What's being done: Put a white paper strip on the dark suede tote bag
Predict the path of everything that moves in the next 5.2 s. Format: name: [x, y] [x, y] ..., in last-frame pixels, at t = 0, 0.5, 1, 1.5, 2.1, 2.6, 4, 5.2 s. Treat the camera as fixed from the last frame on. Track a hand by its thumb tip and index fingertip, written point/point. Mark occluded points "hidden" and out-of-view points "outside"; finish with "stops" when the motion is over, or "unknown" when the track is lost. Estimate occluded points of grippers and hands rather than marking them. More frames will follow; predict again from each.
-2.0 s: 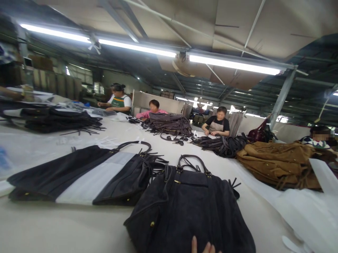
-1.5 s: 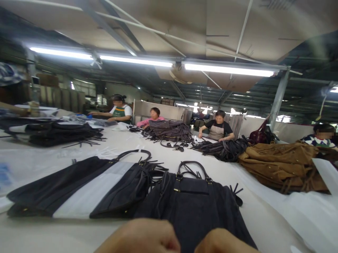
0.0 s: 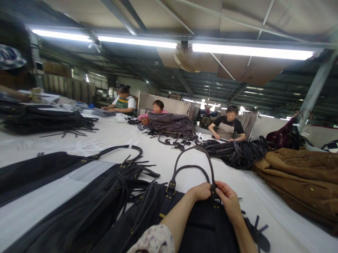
dark suede tote bag: [190, 228] [189, 227] [183, 226] [186, 228] [198, 240] [194, 239] [181, 225] [179, 224]
small white tie strip: hidden hidden hidden hidden hidden outside [202, 161] [206, 161]
left hand: [215, 192]/[214, 192] [177, 184]/[180, 183] [176, 188]/[179, 182] [194, 161]/[191, 143] [209, 160]/[208, 162] [206, 157]/[208, 151] [199, 162]/[200, 156] [203, 160]/[204, 163]
right hand: [217, 190]/[214, 183] [213, 195]/[211, 190] [203, 179]/[204, 178] [214, 164]/[212, 162] [273, 192]/[273, 192] outside [201, 168]/[206, 164] [206, 163]/[208, 172]

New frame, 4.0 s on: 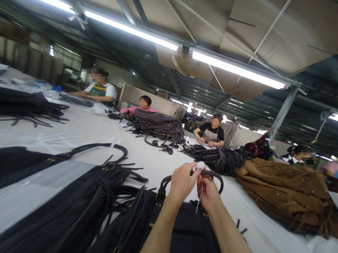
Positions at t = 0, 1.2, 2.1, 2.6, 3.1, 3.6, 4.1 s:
small white tie strip: [200, 169] [208, 169] [203, 172] [208, 176] [204, 175] [203, 172] [204, 157]
left hand: [198, 170]/[199, 164] [204, 168]/[205, 171] [201, 168]/[202, 169] [198, 178]/[203, 178] [198, 176]/[202, 175] [196, 176]/[202, 178] [181, 171]/[185, 167]
right hand: [199, 175]/[203, 171] [209, 172]/[209, 180] [204, 168]/[204, 174] [205, 169]/[205, 173] [204, 164]/[204, 168] [204, 159]/[206, 164] [210, 138]/[212, 135]

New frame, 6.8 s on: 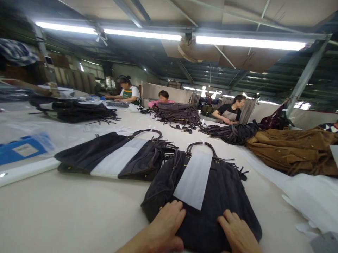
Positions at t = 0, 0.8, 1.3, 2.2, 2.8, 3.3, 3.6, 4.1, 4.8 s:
dark suede tote bag: [201, 199] [198, 192] [199, 186] [193, 180] [194, 179] [193, 179] [196, 177] [195, 179] [194, 179]
left hand: [183, 252]/[186, 220] [191, 203]/[191, 196] [191, 196]/[192, 196] [192, 183]/[190, 185] [200, 184]/[198, 185] [199, 182]/[197, 184] [196, 179]/[195, 182] [197, 179]/[196, 183] [198, 188]/[197, 185]
right hand: [227, 250]/[218, 226] [228, 225]/[226, 206] [215, 207]/[219, 205] [204, 182]/[207, 185] [217, 192]/[226, 192] [231, 204]/[245, 183] [252, 209]/[244, 184] [227, 200]/[221, 173] [232, 193]/[228, 196]

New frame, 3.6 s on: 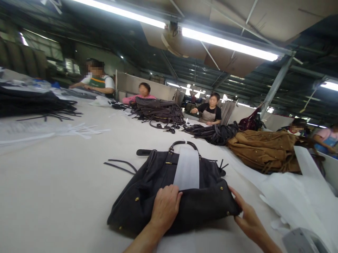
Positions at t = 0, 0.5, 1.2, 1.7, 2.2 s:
dark suede tote bag: [178, 191] [177, 194] [176, 193] [178, 198] [180, 204]
left hand: [179, 194]/[178, 198] [180, 195]/[178, 199] [180, 206]/[179, 202] unknown
right hand: [238, 221]/[229, 193] [213, 217]/[207, 185] [217, 205]/[213, 209] unknown

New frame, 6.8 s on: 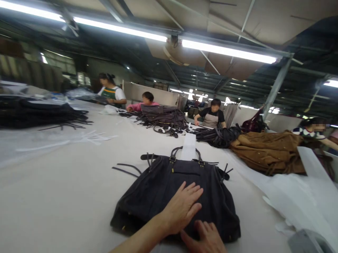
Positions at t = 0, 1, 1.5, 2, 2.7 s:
left hand: [196, 210]/[203, 196] [196, 223]/[212, 210] [201, 221]/[212, 219] [199, 222]/[217, 203] [200, 226]/[221, 210]
right hand: [189, 237]/[179, 231] [241, 231]/[230, 217] [232, 220]/[228, 217] [218, 199]/[224, 199] [226, 206]/[227, 215]

